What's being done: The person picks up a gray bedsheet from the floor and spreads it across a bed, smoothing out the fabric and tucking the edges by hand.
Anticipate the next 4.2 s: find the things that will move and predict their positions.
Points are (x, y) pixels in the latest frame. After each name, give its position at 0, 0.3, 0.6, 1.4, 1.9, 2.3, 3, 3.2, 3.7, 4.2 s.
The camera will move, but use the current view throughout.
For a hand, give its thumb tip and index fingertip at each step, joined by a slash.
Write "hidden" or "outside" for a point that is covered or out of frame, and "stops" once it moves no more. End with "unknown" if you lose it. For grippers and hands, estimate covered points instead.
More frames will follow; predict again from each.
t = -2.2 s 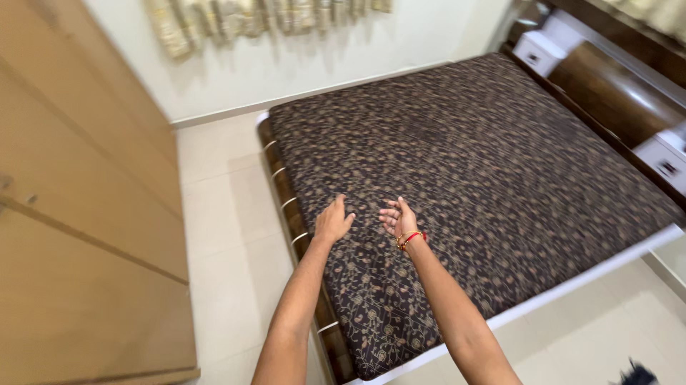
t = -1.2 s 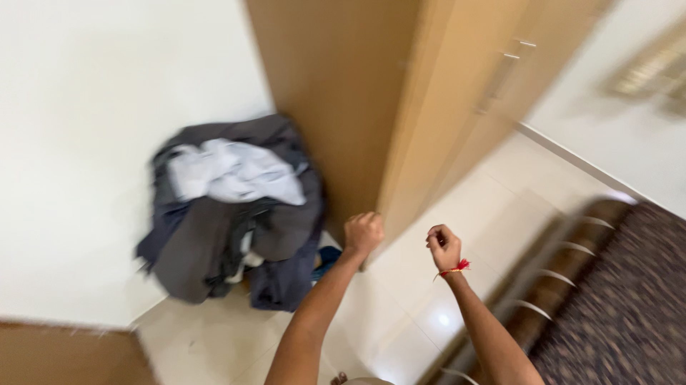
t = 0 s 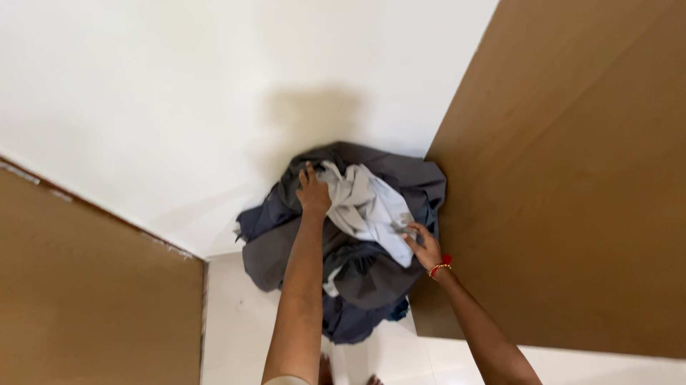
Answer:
gray bedsheet: (356, 214) (369, 238) (376, 240) (381, 236) (380, 242) (379, 239) (358, 229) (361, 232) (366, 233) (436, 247)
left hand: (321, 197)/(320, 196) (364, 207)/(363, 199) (354, 219)/(348, 191) (327, 210)/(331, 197) (364, 214)/(362, 175) (341, 200)/(346, 192) (295, 197)/(290, 178) (324, 211)/(329, 184) (347, 218)/(349, 198) (438, 254)/(442, 235)
right hand: (403, 236)/(409, 224) (384, 208)/(391, 194) (391, 208)/(391, 199) (409, 223)/(421, 192) (409, 197)/(399, 198) (410, 199)/(408, 190) (427, 204)/(413, 205) (403, 192)/(388, 194) (390, 201)/(379, 200) (485, 256)/(488, 234)

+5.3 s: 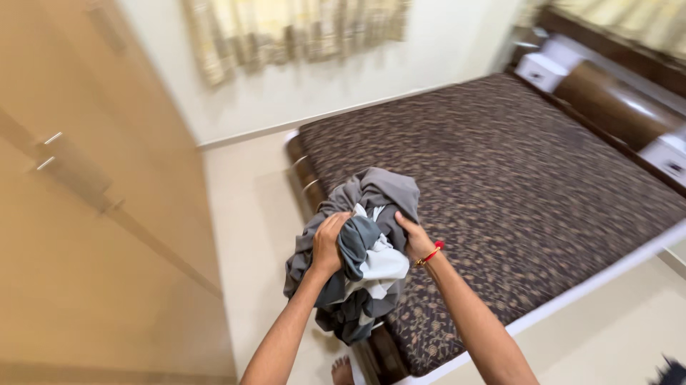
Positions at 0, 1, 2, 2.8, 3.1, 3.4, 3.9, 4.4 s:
gray bedsheet: (359, 248) (434, 252) (424, 239) (433, 248) (425, 252) (426, 250) (430, 246) (443, 260)
left hand: (351, 232)/(350, 214) (422, 211)/(425, 202) (395, 171)/(397, 167) (402, 213)/(411, 208) (404, 186)/(410, 182) (417, 172)/(416, 165) (430, 174)/(431, 168) (415, 230)/(421, 203)
right hand: (398, 212)/(386, 209) (492, 239)/(492, 232) (495, 226)/(501, 229) (553, 239)/(552, 237) (533, 253)/(534, 250) (516, 261)/(519, 262) (508, 243)/(508, 243) (485, 259)/(503, 256)

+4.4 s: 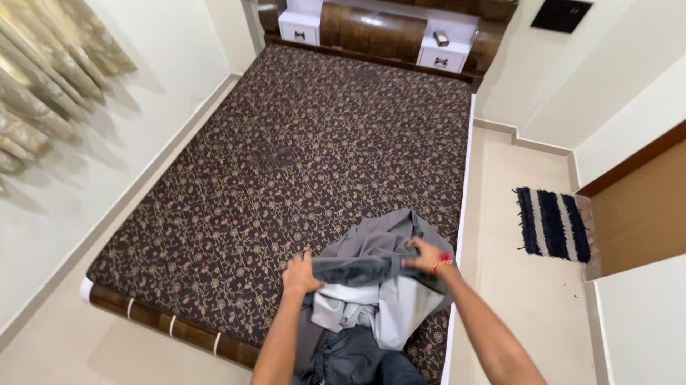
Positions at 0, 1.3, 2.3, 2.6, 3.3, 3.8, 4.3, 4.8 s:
gray bedsheet: (370, 294) (357, 223) (365, 215) (361, 214) (369, 217) (369, 217) (366, 220) (359, 214)
left hand: (323, 287)/(305, 250) (318, 191)/(307, 182) (347, 208)/(344, 199) (378, 206)/(377, 197) (351, 187)/(346, 177) (358, 183)/(353, 176) (309, 188)/(305, 187) (373, 197)/(364, 177)
right hand: (400, 261)/(409, 243) (380, 192)/(384, 182) (398, 204)/(404, 207) (383, 207)/(391, 210) (407, 192)/(406, 190) (396, 199)/(402, 198) (415, 186)/(417, 190) (377, 182)/(380, 186)

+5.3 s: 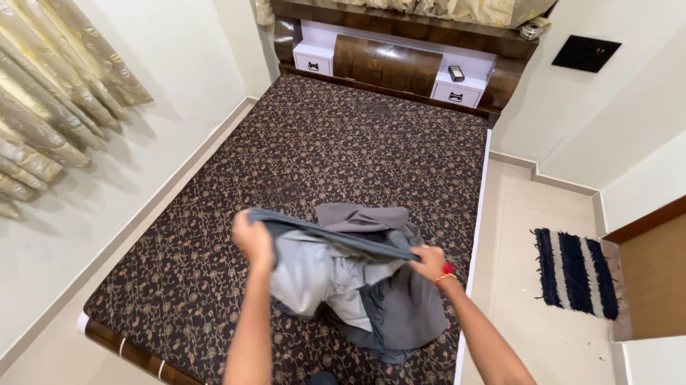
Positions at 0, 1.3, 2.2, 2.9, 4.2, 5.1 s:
gray bedsheet: (356, 276) (327, 255) (327, 250) (319, 252) (323, 251) (304, 248)
left hand: (254, 224)/(254, 210) (219, 197)/(220, 201) (327, 202)/(323, 202) (330, 201)/(316, 201) (334, 238)/(324, 226) (174, 182)/(179, 181)
right hand: (410, 261)/(410, 255) (456, 247)/(464, 241) (392, 235)/(395, 221) (349, 258)/(354, 247) (375, 232)/(374, 230) (459, 230)/(457, 218)

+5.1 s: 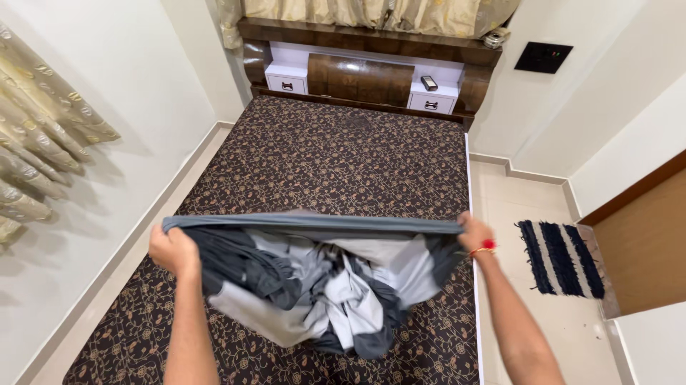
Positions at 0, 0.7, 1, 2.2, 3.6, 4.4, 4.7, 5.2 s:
gray bedsheet: (319, 276) (348, 305) (355, 299) (341, 305) (328, 302) (323, 167) (316, 205) (313, 209)
left hand: (170, 228)/(176, 226) (363, 264)/(362, 241) (285, 233)/(286, 228) (358, 254)/(359, 250) (297, 315)/(299, 317) (272, 177)/(274, 164) (291, 247)/(284, 236) (397, 251)/(399, 245)
right hand: (464, 233)/(460, 221) (373, 262)/(366, 252) (418, 252)/(412, 240) (379, 253)/(379, 245) (356, 334)/(358, 306) (391, 209)/(404, 191) (414, 240)/(413, 229) (418, 255)/(421, 247)

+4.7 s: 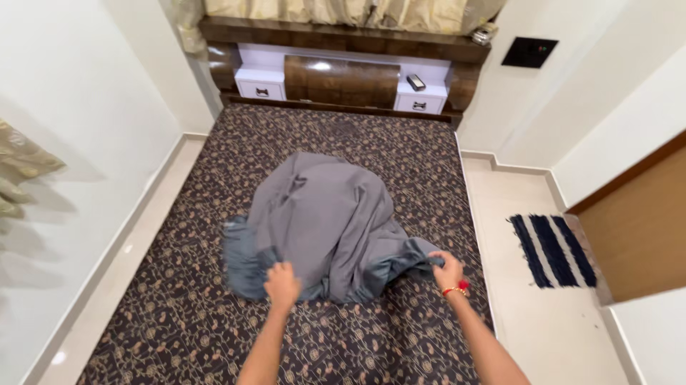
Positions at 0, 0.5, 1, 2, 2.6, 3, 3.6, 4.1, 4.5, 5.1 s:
gray bedsheet: (322, 230) (324, 239) (342, 241) (352, 250) (348, 260) (342, 258) (344, 275) (343, 273) (347, 271) (344, 285)
left hand: (297, 280)/(287, 267) (424, 280)/(424, 272) (440, 281)/(441, 280) (335, 311)/(338, 302) (409, 329)/(405, 301) (376, 303)/(373, 293) (200, 341)/(193, 328) (419, 297)/(406, 275) (296, 280)/(292, 277) (308, 314)/(298, 302)
right hand: (433, 260)/(430, 248) (445, 281)/(448, 273) (456, 288)/(457, 274) (483, 274)/(490, 262) (431, 282)/(431, 281) (446, 286)/(446, 276) (506, 239)/(505, 230) (415, 280)/(422, 273) (453, 281)/(455, 270) (438, 238)/(436, 252)

